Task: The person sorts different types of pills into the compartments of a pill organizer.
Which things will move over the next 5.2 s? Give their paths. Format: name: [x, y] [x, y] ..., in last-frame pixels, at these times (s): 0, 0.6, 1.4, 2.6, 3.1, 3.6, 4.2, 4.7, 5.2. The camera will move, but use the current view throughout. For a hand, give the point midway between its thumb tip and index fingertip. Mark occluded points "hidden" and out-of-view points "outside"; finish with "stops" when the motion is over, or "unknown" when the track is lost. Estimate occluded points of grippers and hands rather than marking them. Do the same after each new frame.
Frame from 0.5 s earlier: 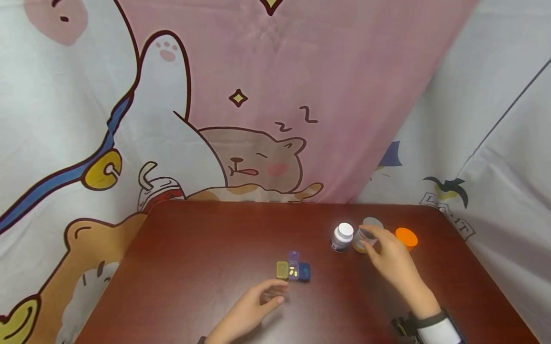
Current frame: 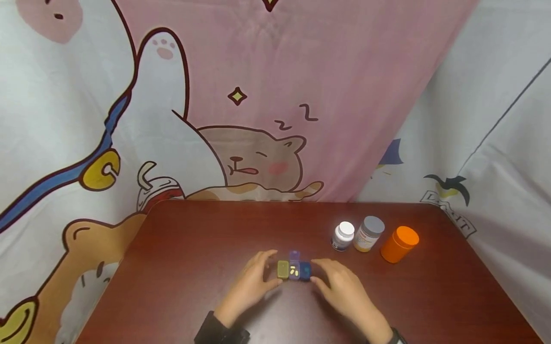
right hand: [312, 273] [292, 267] [294, 290] [283, 280] [283, 280] [285, 281] [287, 256] [289, 256] [331, 234]

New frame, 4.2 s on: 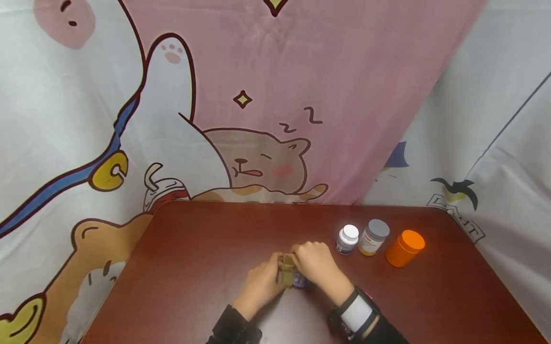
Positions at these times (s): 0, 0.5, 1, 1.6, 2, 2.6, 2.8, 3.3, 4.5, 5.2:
white pill bottle with dark label: [346, 241] [346, 241] [345, 242] [343, 243] [346, 252] [335, 299] [324, 312] [304, 330] stops
white bottle cap: [350, 232] [350, 232] [348, 233] [345, 234] [349, 245] [340, 294] [328, 306] [309, 324] stops
left hand: [283, 274] [285, 278] [276, 275] [277, 275] [268, 275] [289, 307] [301, 324] [312, 332] stops
right hand: [291, 258] [292, 258] [335, 237] [347, 237] [352, 248] [339, 296] [325, 310] [301, 329] stops

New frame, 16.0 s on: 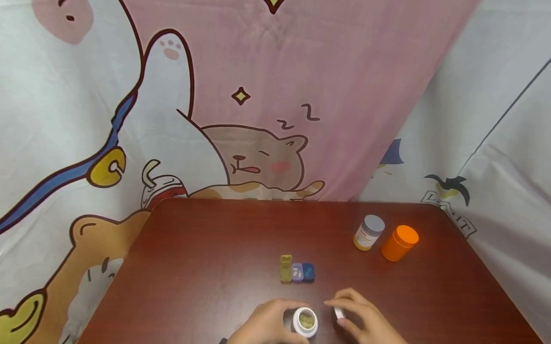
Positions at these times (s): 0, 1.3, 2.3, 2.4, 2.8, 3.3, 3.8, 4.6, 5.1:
white pill bottle with dark label: [304, 323] [305, 325] [304, 324] [304, 324] [304, 325] [314, 274] [302, 266] stops
white bottle cap: [338, 312] [377, 318] stops
left hand: [309, 333] [286, 302] [285, 274] stops
right hand: [332, 316] [377, 331] [301, 334] [301, 334] [301, 332] [313, 281] [305, 266] [302, 262] [305, 266]

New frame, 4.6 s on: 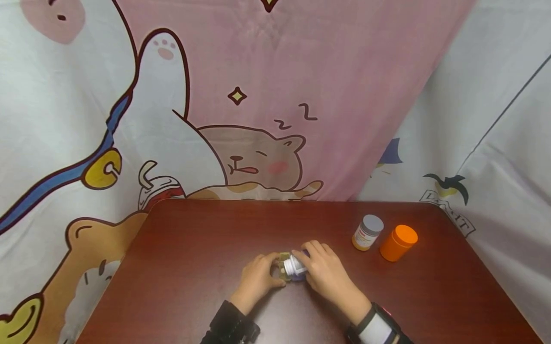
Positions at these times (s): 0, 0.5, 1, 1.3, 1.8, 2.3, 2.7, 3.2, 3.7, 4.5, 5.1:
white pill bottle with dark label: [298, 265] [299, 266] [314, 294] [310, 322] [308, 334] stops
white bottle cap: [376, 319] [376, 319] [376, 319] [376, 319] [376, 319] [376, 319] [376, 319] [373, 320] [375, 325] [320, 323] [312, 337]
left hand: [282, 274] [282, 274] [282, 275] [282, 275] [282, 276] [268, 276] [295, 326] outside stops
right hand: [300, 263] [303, 267] [312, 301] [307, 330] [306, 343] [308, 337] [350, 319] [364, 325] [368, 328] [318, 322] [311, 339]

